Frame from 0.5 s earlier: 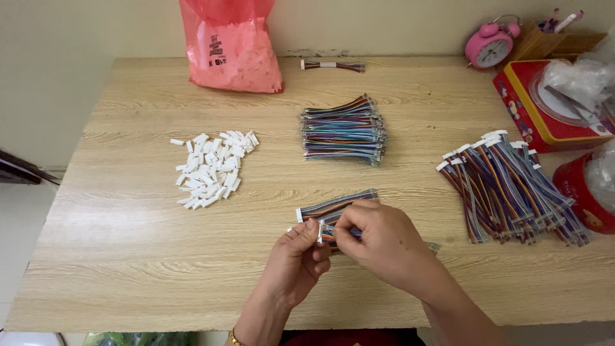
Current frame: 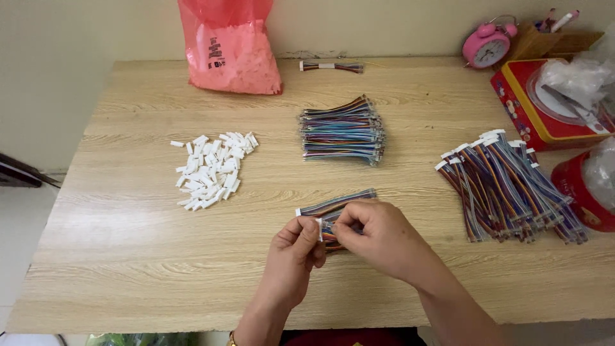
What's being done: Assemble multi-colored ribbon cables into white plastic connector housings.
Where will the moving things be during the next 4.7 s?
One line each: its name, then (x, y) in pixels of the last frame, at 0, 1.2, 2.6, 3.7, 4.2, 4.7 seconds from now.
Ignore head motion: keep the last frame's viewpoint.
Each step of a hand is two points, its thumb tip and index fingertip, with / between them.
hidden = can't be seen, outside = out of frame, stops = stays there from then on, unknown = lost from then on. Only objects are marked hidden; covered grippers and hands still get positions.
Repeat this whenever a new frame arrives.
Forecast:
left hand: (313, 221)/(317, 234) (319, 228)/(327, 228) (320, 228)/(327, 235) (320, 232)/(327, 233) (321, 228)/(328, 234) (315, 226)/(324, 232)

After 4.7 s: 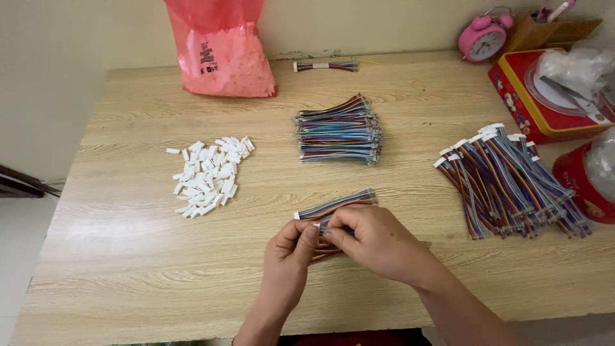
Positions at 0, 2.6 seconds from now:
white plastic connector housing: (317, 227) (295, 222)
multi-colored ribbon cable: (349, 232) (336, 219)
left hand: (313, 228)/(322, 234) (303, 223)/(298, 209)
right hand: (327, 236)/(339, 236) (364, 72)/(366, 65)

